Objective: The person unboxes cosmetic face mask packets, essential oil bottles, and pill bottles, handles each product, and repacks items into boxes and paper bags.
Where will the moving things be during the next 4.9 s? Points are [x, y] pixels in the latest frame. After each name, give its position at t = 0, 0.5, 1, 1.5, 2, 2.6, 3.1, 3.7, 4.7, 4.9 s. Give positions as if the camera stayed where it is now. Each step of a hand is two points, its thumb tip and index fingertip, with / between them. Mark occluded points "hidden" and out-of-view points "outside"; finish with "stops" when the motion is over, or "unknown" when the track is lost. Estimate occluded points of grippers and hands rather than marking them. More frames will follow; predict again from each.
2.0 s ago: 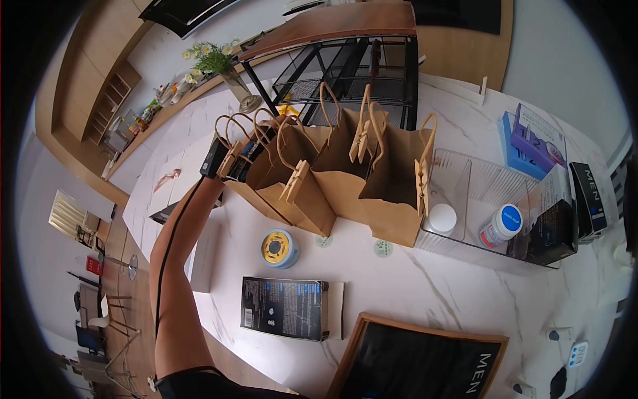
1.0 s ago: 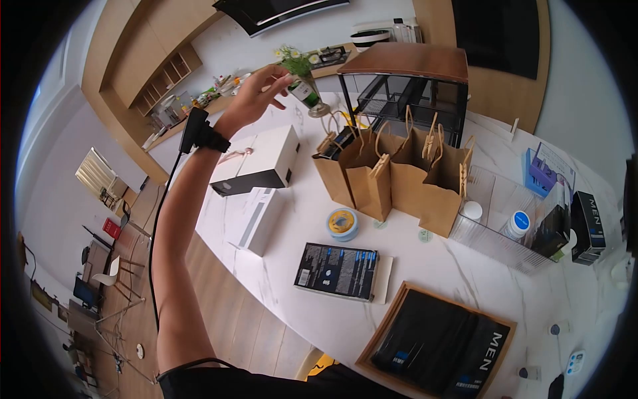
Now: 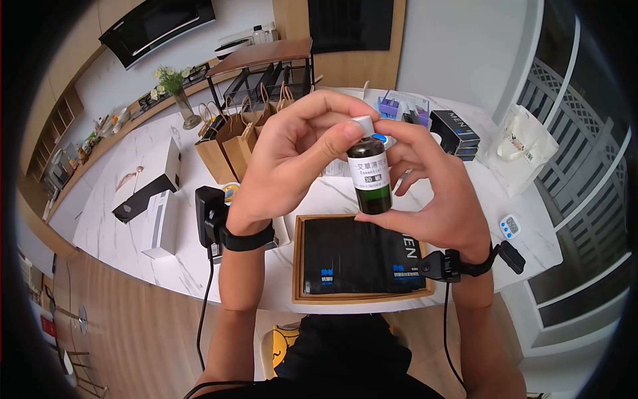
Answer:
green essential oil bottle: [370, 174] [369, 165] [383, 156] [383, 158] [382, 156] [381, 156] [380, 155] [375, 155] [390, 176] [402, 201]
white bottle cap: [363, 126] [366, 126] [384, 115] [386, 119] [386, 119] [384, 119] [385, 120] [378, 119] hidden hidden
left hand: [354, 125]/[366, 110] [354, 122]/[357, 104] [373, 163]/[375, 106] [378, 177]/[376, 104] [379, 174]/[376, 103] [380, 173]/[375, 104] [378, 175]/[376, 104] [379, 180]/[371, 106] [395, 196]/[394, 164] [398, 223]/[412, 195]
right hand: [368, 219]/[375, 125] [367, 201]/[369, 111] [379, 190]/[388, 106] [376, 188]/[387, 100] [380, 187]/[384, 106] [379, 187]/[383, 106] [377, 188]/[381, 106] [378, 188]/[380, 107] [391, 144]/[419, 160] [399, 170]/[421, 176]

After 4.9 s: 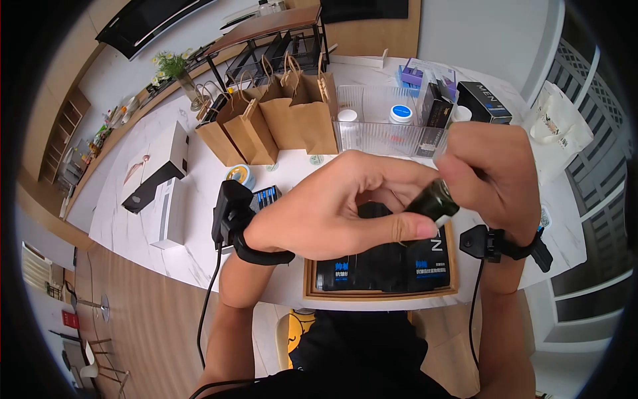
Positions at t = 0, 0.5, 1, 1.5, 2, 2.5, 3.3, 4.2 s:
green essential oil bottle: [433, 203] [409, 180] [405, 189] [416, 192] [419, 201] [419, 190] [420, 191] hidden
white bottle cap: hidden [434, 162] [433, 173] [434, 170] [440, 176] [438, 162] [439, 159] [473, 118]
left hand: [426, 235]/[445, 194] [416, 212]/[420, 168] [410, 221]/[420, 177] [413, 222]/[423, 178] [408, 227]/[431, 179] [408, 217]/[428, 164] [408, 214]/[427, 164] [384, 338]/[426, 288]
right hand: [431, 163]/[459, 169] [425, 193]/[430, 145] [431, 188]/[431, 158] [443, 186]/[425, 162] [441, 197]/[430, 167] [441, 180]/[428, 153] [435, 190]/[427, 145] [444, 157]/[448, 111]

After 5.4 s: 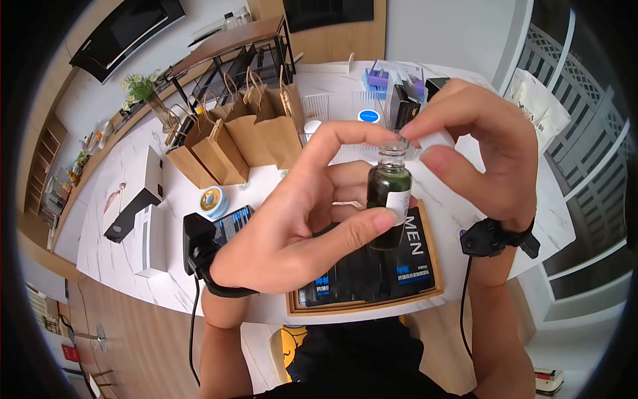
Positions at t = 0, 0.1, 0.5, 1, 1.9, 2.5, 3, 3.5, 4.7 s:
green essential oil bottle: [389, 199] [389, 202] [391, 213] [396, 213] [374, 187] [374, 183] [386, 188] [393, 203] [376, 199]
white bottle cap: [436, 141] [437, 150] [438, 149] [439, 147] [411, 153] [407, 150] [410, 151] [411, 157] [415, 174]
left hand: [396, 224]/[385, 136] [394, 224]/[386, 135] [386, 233]/[394, 143] [390, 237]/[397, 149] [380, 215]/[386, 156] [374, 206]/[380, 148] [379, 203]/[390, 162] [389, 208]/[405, 170] [384, 220]/[376, 155]
right hand: [434, 158]/[415, 133] [434, 165]/[417, 142] [426, 170]/[420, 156] [437, 188]/[421, 128] [423, 156]/[406, 136] [407, 153]/[414, 150] [416, 152]/[407, 134] [429, 158]/[407, 138] [409, 176]/[425, 159]

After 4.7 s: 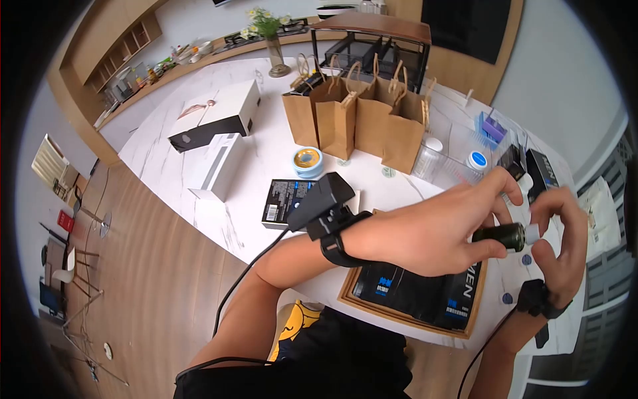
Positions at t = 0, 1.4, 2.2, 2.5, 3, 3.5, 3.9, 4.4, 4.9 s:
green essential oil bottle: [500, 237] [525, 240] [517, 225] [515, 217] [512, 220] [516, 220] [508, 215] [523, 189] [483, 199]
green essential oil bottle: hidden hidden hidden hidden hidden [342, 97] [342, 97] [337, 91] [330, 84]
white bottle cap: [532, 233] [552, 231] [544, 216] [548, 207] [544, 211] [546, 211] [535, 205] [543, 185] [499, 193]
white bottle cap: hidden hidden hidden hidden hidden [342, 88] [342, 88] [334, 77] [323, 64]
brown paper bag with black box: [302, 116] [302, 116] [267, 102] [246, 103] stops
brown paper bag with clothespin: [335, 122] [335, 122] [335, 122] [335, 122] [325, 88] [280, 110] stops
left hand: [501, 256]/[515, 206] [304, 103]/[297, 72] [259, 105]/[256, 108] [282, 100]/[262, 76] [317, 99]/[305, 80] [282, 107]/[261, 87] [339, 107]/[339, 95] [336, 103]/[333, 88] [333, 75]/[323, 71]
right hand: [531, 233]/[540, 226] [527, 242]/[549, 235] [529, 218]/[548, 220] [529, 204]/[548, 212] [526, 211]/[546, 215] [531, 211]/[550, 217] [520, 208]/[539, 207] [530, 188]/[545, 187] [495, 192]/[508, 198]

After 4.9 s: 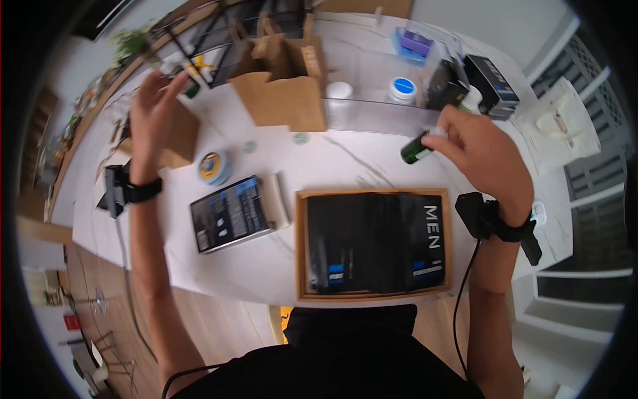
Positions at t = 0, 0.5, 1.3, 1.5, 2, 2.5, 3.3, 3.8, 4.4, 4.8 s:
green essential oil bottle: [418, 148] [397, 156] [399, 161] stops
green essential oil bottle: [187, 85] [304, 141] [404, 157] [452, 159] [410, 197] [406, 190] [414, 220] [406, 236] [381, 204] [411, 209]
white bottle cap: [439, 134] [404, 142] hidden hidden hidden hidden hidden hidden hidden hidden
white bottle cap: [169, 69] [279, 68] [404, 141] [427, 159] [467, 196] [464, 189] [476, 220] [453, 236] [484, 194] [522, 196]
left hand: [184, 75]/[178, 72] [256, 129]/[330, 49] [421, 175]/[435, 134] [432, 171]/[465, 143] [425, 229]/[439, 172] [428, 216]/[443, 165] [428, 249]/[442, 189] [395, 249]/[423, 200] [398, 228]/[416, 177] [405, 232]/[431, 177]
right hand: [432, 135]/[453, 135] [401, 150]/[408, 139] [446, 132]/[476, 160] [457, 135]/[477, 160] [460, 198]/[457, 171] [446, 197]/[462, 174] [448, 220]/[458, 188] [456, 220]/[450, 223] [442, 206]/[460, 165] [484, 198]/[509, 163]

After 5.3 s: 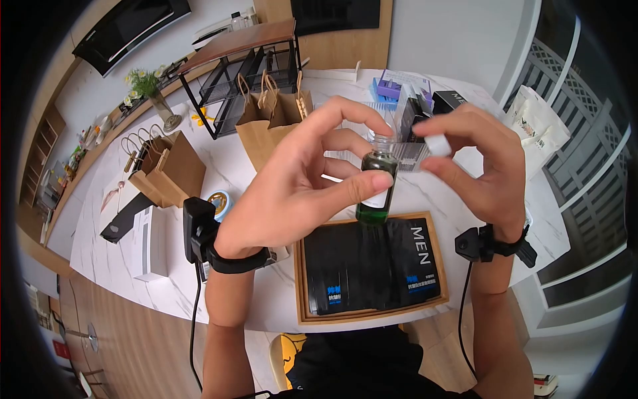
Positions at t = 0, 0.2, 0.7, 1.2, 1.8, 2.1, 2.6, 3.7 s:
green essential oil bottle: [377, 184] [376, 176] hidden hidden [406, 304] [416, 243] [378, 182] [353, 185]
white bottle cap: [438, 145] [443, 127] [441, 132] [438, 131] [435, 144] [433, 151] [430, 163] [401, 164]
left hand: [379, 185]/[378, 133] [378, 168]/[368, 119] [323, 375]/[414, 330] [318, 384]/[380, 320] [389, 340]/[417, 297] [411, 268]/[422, 208] [395, 200]/[395, 155] [375, 196]/[371, 164]
right hand: [423, 160]/[423, 128] [430, 142]/[424, 108] [430, 150]/[425, 116] [431, 148]/[424, 116] [498, 322]/[511, 278] [478, 260]/[490, 222] [435, 182]/[420, 149] [403, 173]/[395, 152]

